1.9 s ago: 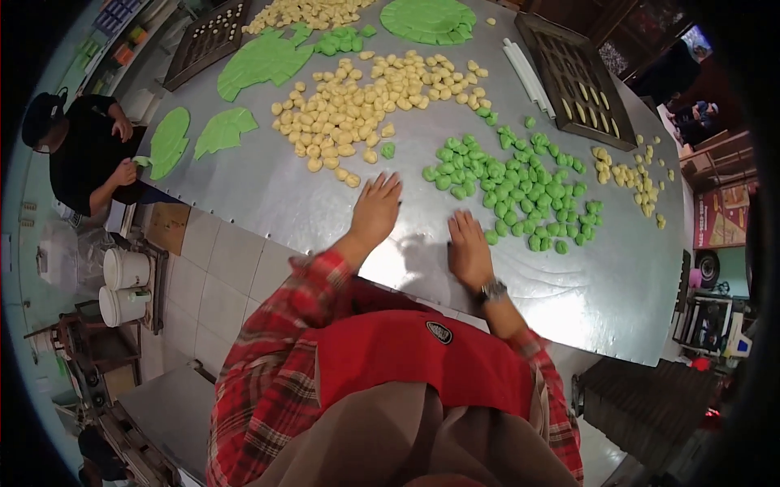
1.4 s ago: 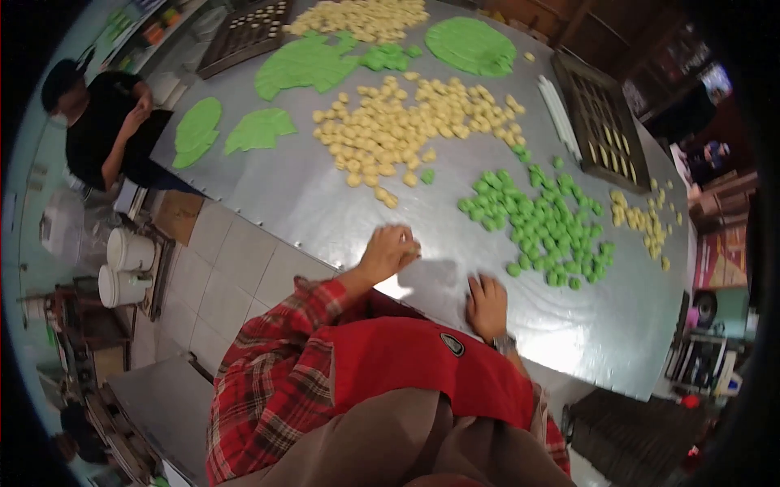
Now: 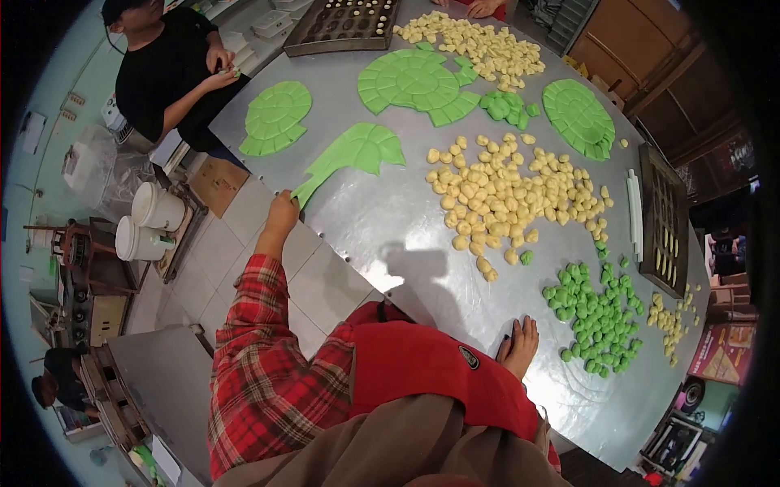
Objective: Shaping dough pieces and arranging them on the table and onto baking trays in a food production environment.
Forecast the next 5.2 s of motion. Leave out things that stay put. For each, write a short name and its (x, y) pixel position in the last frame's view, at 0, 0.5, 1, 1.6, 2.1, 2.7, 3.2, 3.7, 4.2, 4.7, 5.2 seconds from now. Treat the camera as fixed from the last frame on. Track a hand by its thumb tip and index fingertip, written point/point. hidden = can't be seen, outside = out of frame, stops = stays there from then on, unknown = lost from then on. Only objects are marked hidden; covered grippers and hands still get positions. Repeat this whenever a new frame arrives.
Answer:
green dough piece: hidden (425, 272) (498, 360) (504, 334) (509, 314) hidden hidden hidden hidden hidden hidden
green dough piece: hidden hidden hidden hidden hidden hidden hidden (263, 154) (397, 252) (489, 320) hidden
left hand: (293, 198)/(291, 195) (418, 280)/(425, 274) (498, 356)/(489, 365) (518, 301)/(526, 282) (510, 315)/(521, 303) (409, 205)/(408, 191) (341, 151)/(327, 148) (275, 156)/(274, 154) (405, 243)/(410, 250) (488, 325)/(493, 316) (496, 318)/(509, 304)
right hand: (510, 340)/(517, 322) (474, 330)/(483, 304) (505, 369)/(506, 363) (517, 349)/(529, 328) (519, 360)/(527, 344) (610, 370)/(621, 358) (460, 274)/(456, 262) (348, 187)/(346, 161) (408, 255)/(398, 234) (529, 389)/(536, 377) (515, 371)/(527, 355)

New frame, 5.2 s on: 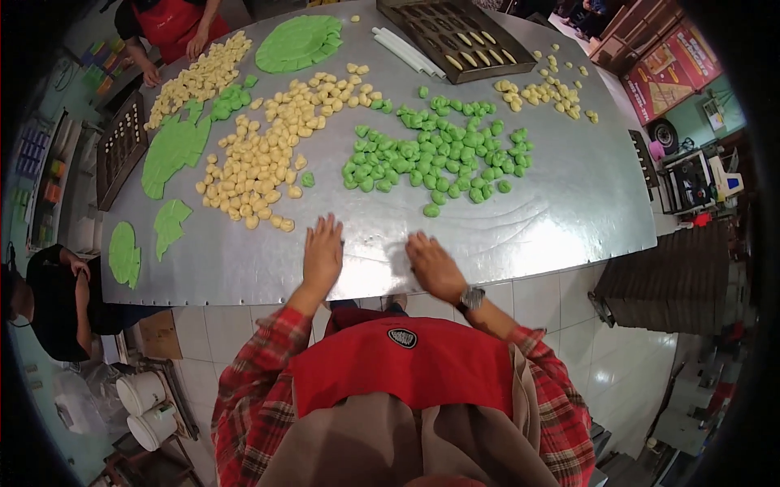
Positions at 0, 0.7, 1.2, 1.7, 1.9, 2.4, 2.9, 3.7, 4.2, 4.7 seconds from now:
left hand: (344, 243)/(343, 223) (347, 190)/(342, 169) (332, 142)/(324, 119) (168, 238)/(156, 245) (176, 230)/(170, 239) (168, 251)/(170, 248) (182, 266)/(185, 257) (356, 241)/(363, 234) (360, 243)/(362, 224) (363, 262)/(364, 243)
right hand: (413, 265)/(406, 244) (518, 216)/(518, 196) (504, 246)/(503, 230) (504, 239)/(506, 222) (413, 208)/(408, 194) (189, 237)/(177, 226) (181, 252)/(177, 250) (467, 257)/(462, 247) (488, 255)/(480, 235) (483, 270)/(476, 256)

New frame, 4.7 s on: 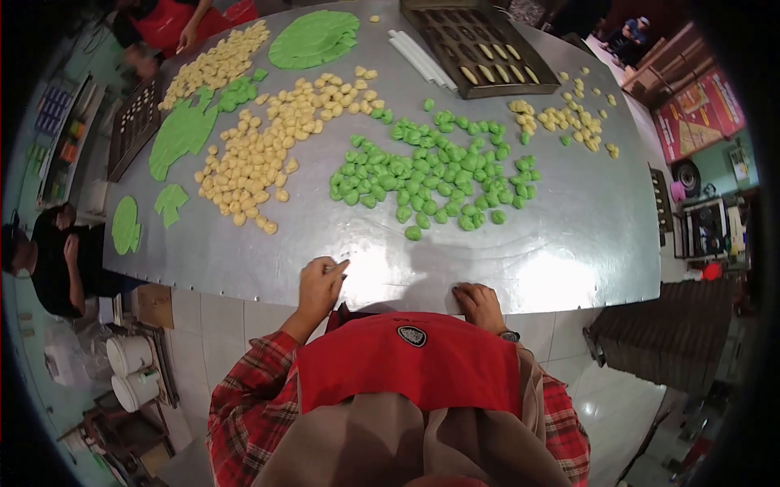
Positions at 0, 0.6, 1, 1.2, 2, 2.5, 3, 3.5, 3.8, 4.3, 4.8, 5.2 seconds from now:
green dough piece: hidden hidden hidden (182, 215) hidden hidden (324, 269) hidden hidden hidden hidden hidden
green dough piece: hidden hidden hidden hidden hidden hidden hidden hidden hidden (243, 230) (326, 268) hidden
left hand: (344, 272)/(347, 254) (234, 174)/(212, 162) (185, 208)/(178, 211) (184, 222)/(185, 225) (335, 264)/(344, 262) (344, 252)/(346, 233) (335, 264)/(332, 247) (247, 173)/(238, 160) (196, 185)/(187, 197) (236, 228)/(241, 219) (327, 271)/(329, 282) (343, 266)/(349, 249)
right hand: (463, 301)/(458, 286) (416, 223)/(406, 208) (362, 267)/(348, 254) (361, 267)/(344, 254) (414, 288)/(412, 281) (466, 284)/(466, 262) (465, 295)/(460, 283) (420, 219)/(412, 204) (383, 256)/(372, 244) (366, 253)/(354, 241) (340, 279)/(332, 265) (420, 302)/(410, 282)

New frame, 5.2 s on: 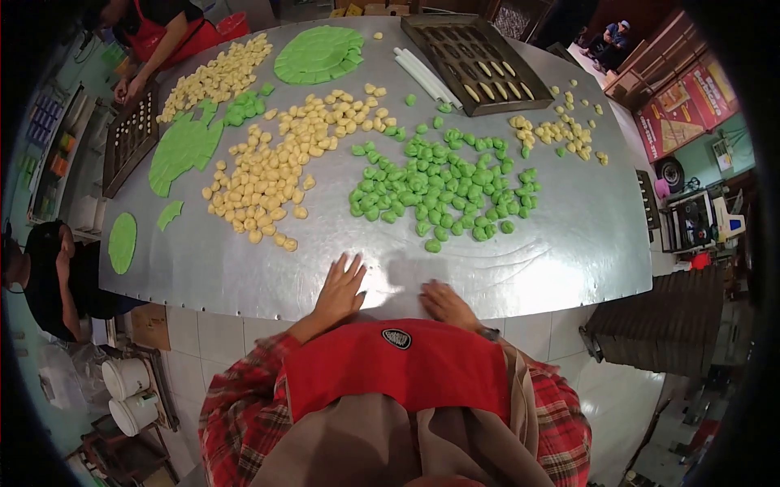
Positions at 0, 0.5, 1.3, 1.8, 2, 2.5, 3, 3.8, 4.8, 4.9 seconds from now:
small scored green dough sheet: (169, 213) (169, 213) (169, 213) (197, 216) (317, 256) (363, 256) (411, 260) (411, 260) (414, 291) (413, 289)
left hand: (357, 282)/(362, 265) (365, 262)/(371, 244) (174, 218)/(168, 210) (209, 219)/(209, 215) (319, 261)/(323, 256) (351, 261)/(358, 266) (348, 275)/(353, 262) (346, 264)/(341, 252) (422, 289)/(420, 284) (422, 291)/(419, 294)
right hand: (434, 310)/(424, 292) (404, 298)/(391, 281) (430, 254)/(423, 236) (375, 270)/(361, 251) (343, 266)/(328, 232) (383, 277)/(377, 241) (476, 284)/(472, 272) (468, 281)/(460, 267) (429, 296)/(415, 275) (428, 300)/(415, 281)

